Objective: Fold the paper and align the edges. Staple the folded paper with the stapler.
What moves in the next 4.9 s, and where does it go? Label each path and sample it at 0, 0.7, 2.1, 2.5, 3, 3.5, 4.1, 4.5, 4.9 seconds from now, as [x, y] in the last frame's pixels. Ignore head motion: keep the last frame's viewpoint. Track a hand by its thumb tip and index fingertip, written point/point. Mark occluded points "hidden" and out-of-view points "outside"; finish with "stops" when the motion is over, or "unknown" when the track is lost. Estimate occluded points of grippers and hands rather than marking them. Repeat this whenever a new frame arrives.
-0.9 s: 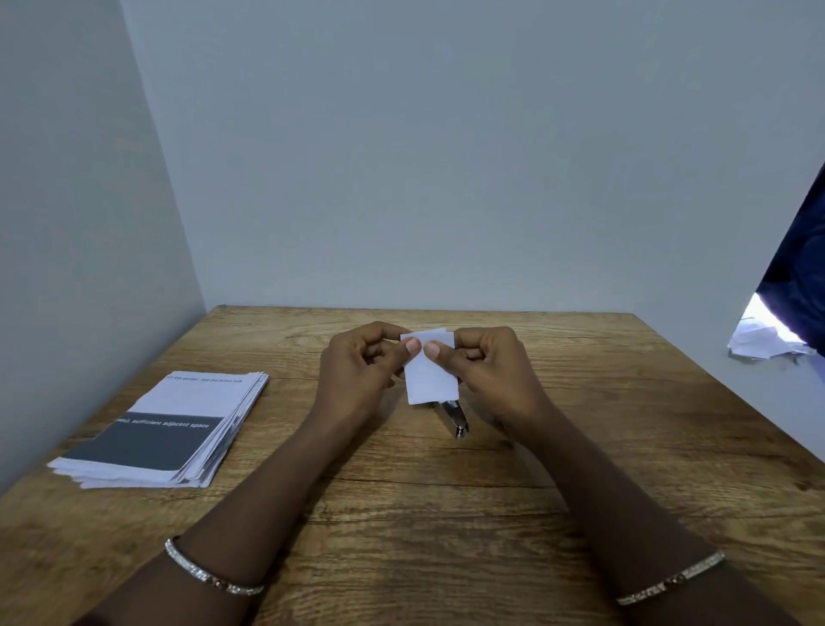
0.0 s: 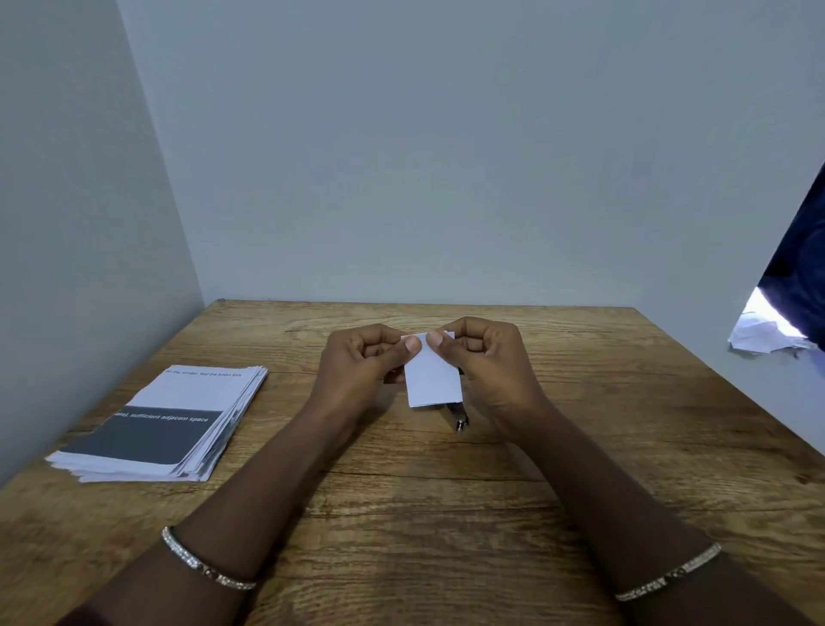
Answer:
small folded white paper: [432, 372] [448, 366] [464, 343] [448, 377] [399, 318] [398, 312] [422, 320] [420, 319] [402, 320]
metal stapler with blue tip: [456, 413] [456, 413] [456, 413] [456, 413] [432, 388] [431, 373] [430, 371] [433, 368] [427, 360]
left hand: [415, 340]/[413, 350] [433, 356]/[430, 367] [439, 357]/[434, 387] [425, 359]/[428, 354] [378, 332]/[372, 337] [383, 332]/[382, 338] [401, 336]/[398, 344] [403, 338]/[398, 346] [386, 330]/[382, 338]
right hand: [432, 331]/[430, 338] [447, 326]/[452, 343] [469, 307]/[473, 327] [426, 344]/[436, 351] [410, 388]/[440, 364] [418, 358]/[414, 349] [428, 355]/[418, 358] [426, 355]/[418, 361] [426, 350]/[415, 347]

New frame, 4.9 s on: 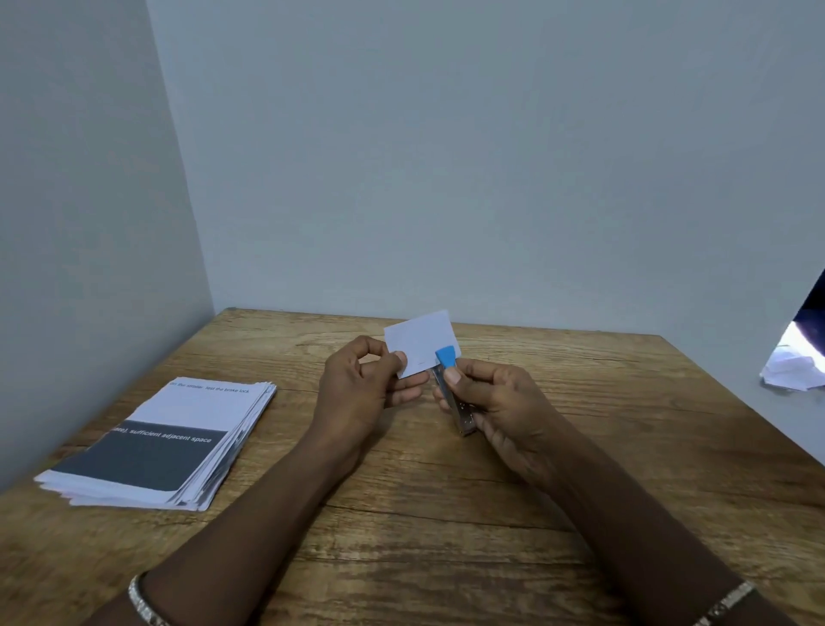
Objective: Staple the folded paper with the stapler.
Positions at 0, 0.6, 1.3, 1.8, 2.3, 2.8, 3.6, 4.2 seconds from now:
small folded white paper: [421, 342] [425, 340] [426, 343] [430, 345] [406, 335] [418, 350] [432, 376] [425, 359]
metal stapler with blue tip: [454, 392] [455, 391] [455, 395] [464, 396] [464, 378] [484, 428] stops
left hand: [404, 352]/[399, 361] [408, 351]/[403, 359] [410, 352]/[405, 359] [414, 355]/[410, 360] [398, 355]/[385, 344] [399, 357]/[385, 335] [416, 350]/[406, 383] [410, 358]/[409, 350]
right hand: [445, 375]/[433, 370] [443, 376]/[431, 372] [442, 376]/[432, 372] [445, 377]/[436, 379] [456, 373]/[480, 345] [448, 391]/[484, 360] [449, 353]/[440, 348] [437, 364]/[444, 363]

